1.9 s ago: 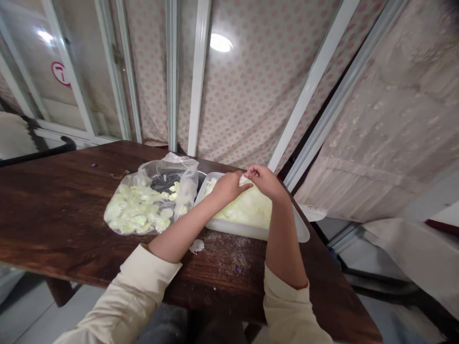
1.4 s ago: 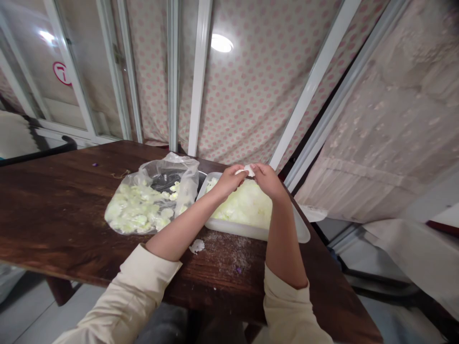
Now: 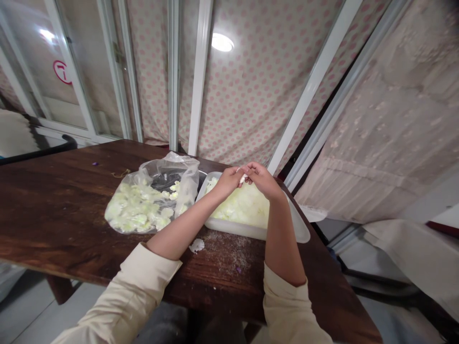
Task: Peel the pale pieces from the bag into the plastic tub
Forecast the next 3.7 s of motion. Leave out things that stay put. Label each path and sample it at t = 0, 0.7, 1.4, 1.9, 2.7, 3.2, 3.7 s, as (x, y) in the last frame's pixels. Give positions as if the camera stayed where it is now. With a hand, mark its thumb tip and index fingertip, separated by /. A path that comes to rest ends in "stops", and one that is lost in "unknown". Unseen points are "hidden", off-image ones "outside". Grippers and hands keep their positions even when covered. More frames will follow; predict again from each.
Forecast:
left hand: (248, 167)/(246, 181) (250, 166)/(239, 175) (244, 171)/(247, 175) (248, 174)/(248, 178) (253, 177)/(250, 181) (248, 169)/(247, 178) (244, 161)/(245, 173)
right hand: (243, 167)/(244, 173) (248, 162)/(245, 173) (253, 162)/(259, 177) (257, 167)/(258, 172) (252, 173)/(257, 183) (240, 166)/(245, 176) (243, 160)/(244, 171)

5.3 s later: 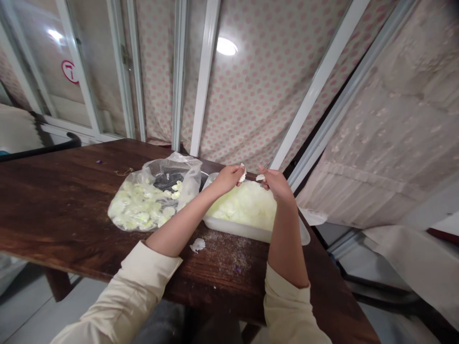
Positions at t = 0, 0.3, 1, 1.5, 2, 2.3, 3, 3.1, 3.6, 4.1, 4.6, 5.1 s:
small clump of pale petal-like pieces: (242, 175) (245, 176) (244, 178) (242, 176) (242, 173) (243, 177) (245, 176) (246, 173) (247, 178) (246, 178) (246, 187) (244, 194)
left hand: (248, 167)/(241, 183) (250, 168)/(242, 185) (244, 172)/(244, 180) (245, 169)/(242, 178) (242, 162)/(241, 176) (246, 170)/(243, 178) (244, 164)/(244, 179) (247, 167)/(245, 177) (252, 168)/(250, 183) (249, 174)/(246, 179) (246, 182)/(243, 191) (249, 189)/(244, 194)

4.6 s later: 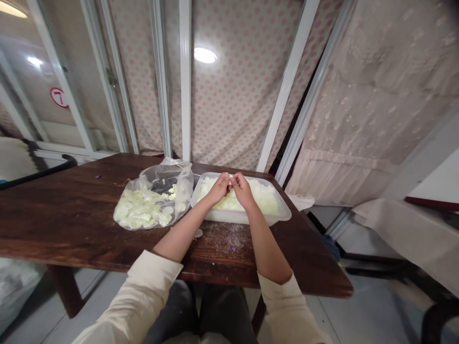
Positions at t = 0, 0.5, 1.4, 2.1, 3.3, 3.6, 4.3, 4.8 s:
left hand: (229, 174)/(228, 182) (232, 179)/(229, 185) (233, 180)/(229, 184) (233, 178)/(229, 183) (229, 176)/(223, 182) (230, 179)/(225, 179) (227, 178)/(219, 178) (230, 180)/(227, 181)
right hand: (230, 178)/(232, 182) (233, 180)/(232, 187) (234, 178)/(233, 185) (236, 178)/(234, 183) (243, 176)/(246, 188) (233, 180)/(237, 185) stops

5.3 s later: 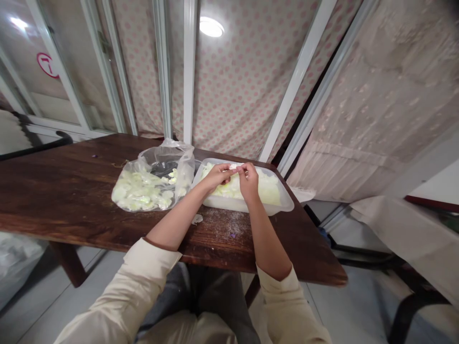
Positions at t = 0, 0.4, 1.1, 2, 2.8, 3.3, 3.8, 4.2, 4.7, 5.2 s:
left hand: (239, 170)/(234, 173) (236, 167)/(226, 172) (237, 169)/(229, 174) (237, 168)/(230, 174) (231, 161)/(231, 168) (238, 169)/(233, 175) (235, 170)/(231, 158) (237, 169)/(234, 150) (236, 166)/(233, 169) (238, 170)/(235, 174)
right hand: (240, 167)/(240, 173) (247, 166)/(247, 173) (243, 167)/(243, 174) (248, 166)/(247, 173) (249, 166)/(247, 173) (241, 167)/(240, 174) (235, 169)/(235, 168) (237, 167)/(235, 166) (237, 167)/(238, 172) (243, 167)/(240, 174)

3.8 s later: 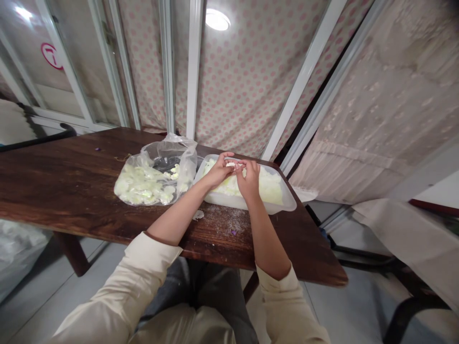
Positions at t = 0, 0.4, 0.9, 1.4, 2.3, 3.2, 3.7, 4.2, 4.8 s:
left hand: (237, 167)/(234, 155) (240, 166)/(238, 146) (239, 163)/(236, 166) (240, 167)/(237, 171) stops

